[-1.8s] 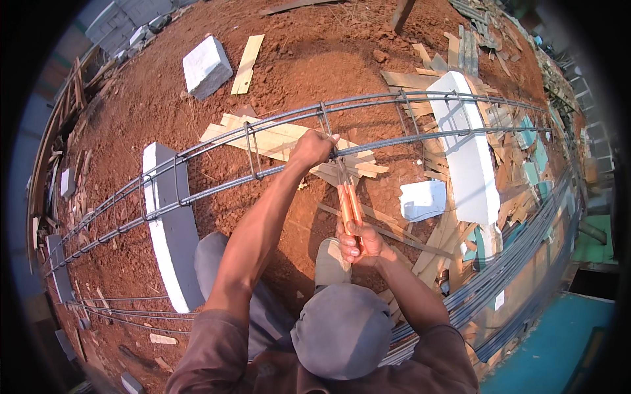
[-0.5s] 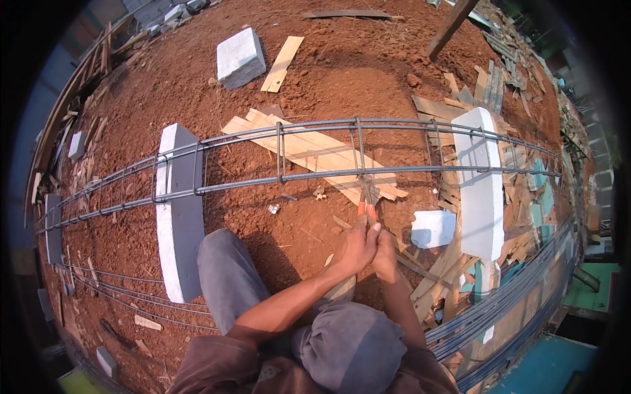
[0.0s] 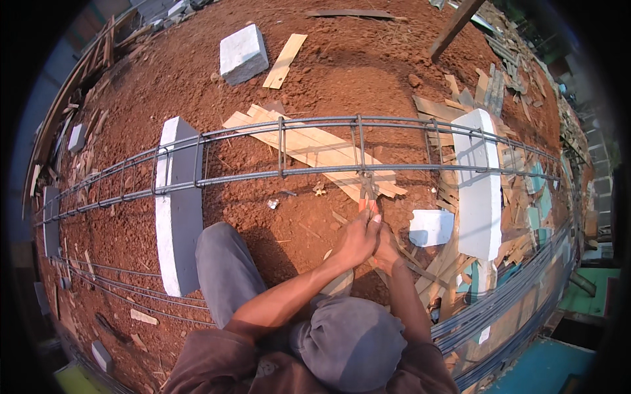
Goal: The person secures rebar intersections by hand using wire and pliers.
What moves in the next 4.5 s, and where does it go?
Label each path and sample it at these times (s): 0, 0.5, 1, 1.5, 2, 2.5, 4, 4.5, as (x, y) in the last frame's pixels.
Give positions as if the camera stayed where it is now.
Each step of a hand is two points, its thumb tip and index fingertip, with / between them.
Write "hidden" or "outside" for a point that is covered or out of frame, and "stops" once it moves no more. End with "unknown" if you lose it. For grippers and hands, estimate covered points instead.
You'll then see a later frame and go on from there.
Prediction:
orange-handled pliers: (368, 204) (380, 235) (412, 244) stops
thin tie wire: hidden (382, 225) (432, 231) (421, 171) (421, 166) (430, 168) (429, 167) (433, 162)
left hand: (376, 220)/(371, 222) (368, 222)/(363, 232) (409, 232)/(411, 240) (430, 152)/(413, 166) (426, 158)/(422, 165) (433, 159)/(425, 165) (432, 161)/(425, 164) (427, 166)/(426, 162)
right hand: (364, 221)/(357, 222) (393, 228)/(392, 223) (455, 215)/(450, 207) (426, 176)/(418, 178) (424, 169)/(420, 172) (436, 178)/(434, 183) (433, 178)/(434, 172) (451, 164)/(451, 170)

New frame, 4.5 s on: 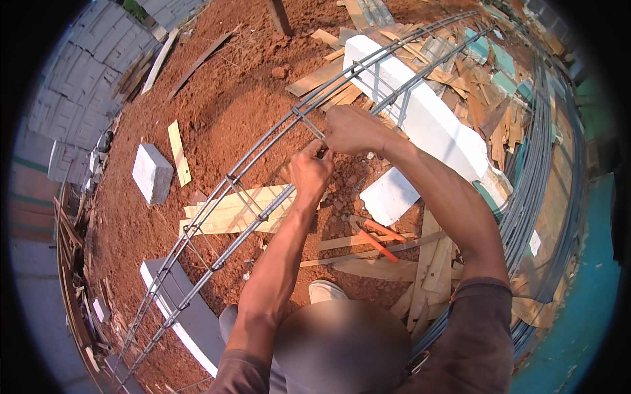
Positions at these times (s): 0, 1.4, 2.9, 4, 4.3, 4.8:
orange-handled pliers: (375, 234) (397, 135) (378, 125) (373, 124) (378, 132) (357, 124)
thin tie wire: (325, 146) (340, 143) stops
right hand: (337, 136)/(345, 138) (414, 141)/(412, 123) (395, 131)/(386, 109) (393, 123)/(393, 113) (402, 139)/(410, 134) (384, 116)/(361, 103)

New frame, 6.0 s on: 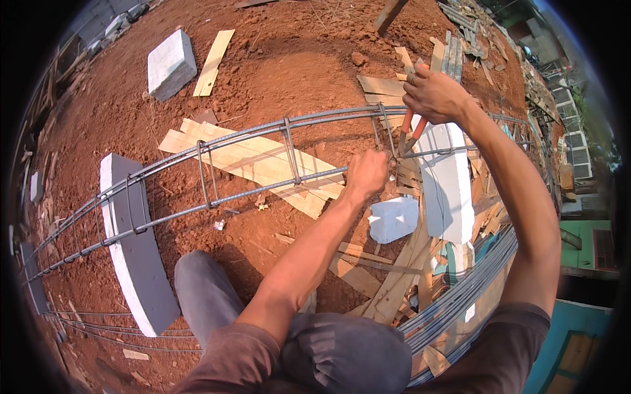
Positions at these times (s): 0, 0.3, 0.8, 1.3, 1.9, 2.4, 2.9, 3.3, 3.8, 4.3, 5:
orange-handled pliers: (412, 124) (401, 119) (435, 146) (431, 181) (401, 121) (424, 131) (401, 198) (390, 195) (403, 202) stops
thin tie wire: (393, 159) (392, 160) (395, 159) (393, 160) (388, 160) (392, 157) (391, 160) (386, 157) (390, 159) (387, 159) (388, 222)
left hand: (384, 163)/(380, 166) (390, 164)/(383, 168) (388, 163)/(384, 165) (383, 165)/(386, 160) (380, 165)/(383, 163) (389, 165)/(388, 160) (389, 153)/(381, 159) (387, 143)/(374, 159) (391, 154)/(374, 163) (389, 156)/(375, 159) (383, 238)/(391, 227)
right hand: (419, 107)/(419, 100) (404, 103)/(400, 98) (454, 144)/(456, 141) (447, 209)/(448, 191) (403, 102)/(404, 95) (444, 122)/(443, 116) (393, 209)/(398, 224) (375, 200)/(377, 216) (396, 227)/(404, 218) (404, 221)/(398, 220) (396, 212)/(395, 223)

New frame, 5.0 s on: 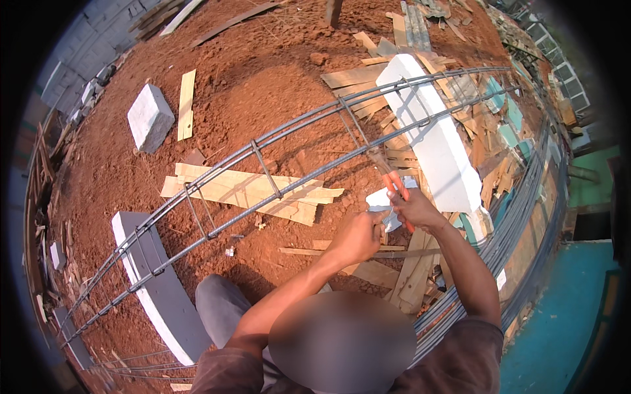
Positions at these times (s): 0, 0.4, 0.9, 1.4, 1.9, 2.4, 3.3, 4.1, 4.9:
orange-handled pliers: (392, 183) (409, 235) (463, 201) (469, 161) stops
thin tie wire: (381, 211) (354, 230) (412, 203) (440, 210) (413, 127) (413, 147) (417, 135) (420, 131) (420, 140)
left hand: (379, 228)/(385, 214) (347, 234)/(355, 229) (396, 203)/(401, 204) (429, 209)/(431, 213) (420, 130)/(411, 128) (407, 133)/(401, 145) (413, 134)/(409, 137) (420, 138)/(416, 136) (421, 151)/(419, 136)
right hand: (390, 198)/(393, 209) (416, 248)/(422, 244) (464, 216)/(472, 213) (459, 160)/(459, 169) (450, 151)/(444, 158) (419, 151)/(416, 154) (425, 133)/(424, 140) (423, 117)/(421, 115) (430, 145)/(425, 145)

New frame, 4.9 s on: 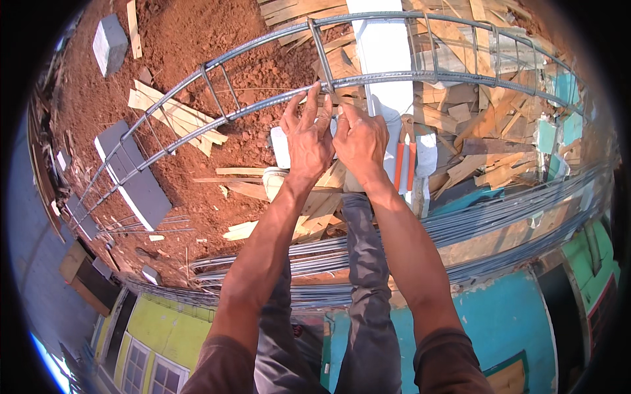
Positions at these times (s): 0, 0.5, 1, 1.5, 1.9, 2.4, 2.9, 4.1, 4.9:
orange-handled pliers: (406, 153) (406, 153) (406, 153) (406, 153) (406, 153) (406, 154) (378, 147) (351, 154) (345, 140)
thin tie wire: (332, 101) (335, 106) (336, 111) (327, 113) (327, 103) (329, 100) (332, 103) (332, 95) (328, 92)
left hand: (325, 117)/(331, 97) (320, 98)/(330, 99) (325, 98)/(336, 98) (329, 96)/(333, 105) (328, 100)/(321, 106) (333, 103)/(327, 106) (334, 113)/(329, 105) (336, 82)/(326, 94) (334, 97)/(310, 84)
right hand: (342, 113)/(340, 108) (340, 117)/(333, 123) (339, 123)/(329, 128) (328, 126)/(320, 130) (377, 143)/(403, 134) (394, 172)/(417, 158) (384, 183)/(381, 160) (346, 189)/(341, 162) (347, 187)/(368, 143)

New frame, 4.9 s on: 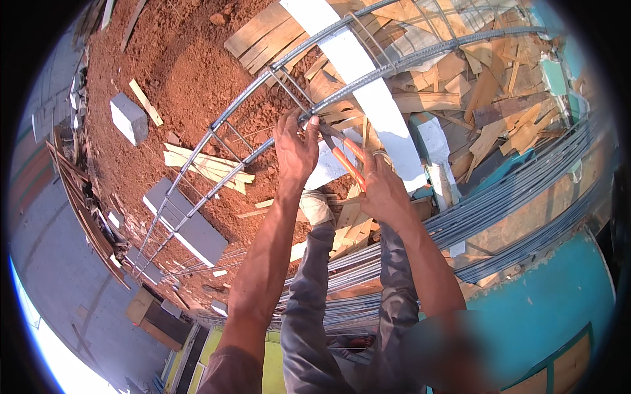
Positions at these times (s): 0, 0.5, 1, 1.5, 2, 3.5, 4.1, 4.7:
orange-handled pliers: (344, 154) (347, 153) (337, 162) (347, 156) (338, 138) (295, 164) (322, 161) (327, 169)
thin tie wire: (315, 117) (319, 118) (306, 119) (315, 118) (312, 115) (329, 115) (329, 114) (315, 119)
left hand: (320, 121)/(300, 115) (390, 178)/(382, 175) (303, 114)/(295, 114) (312, 113)/(315, 117) (306, 105)/(310, 118) (323, 107)/(329, 111) (325, 107)/(325, 125) (311, 110)/(315, 125)
right hand: (362, 194)/(369, 149) (358, 180)/(369, 159) (344, 174)/(346, 175) (355, 187)/(363, 157) (343, 142)/(348, 145) (296, 141)/(303, 141) (323, 183)/(327, 176) (340, 204)/(323, 194)

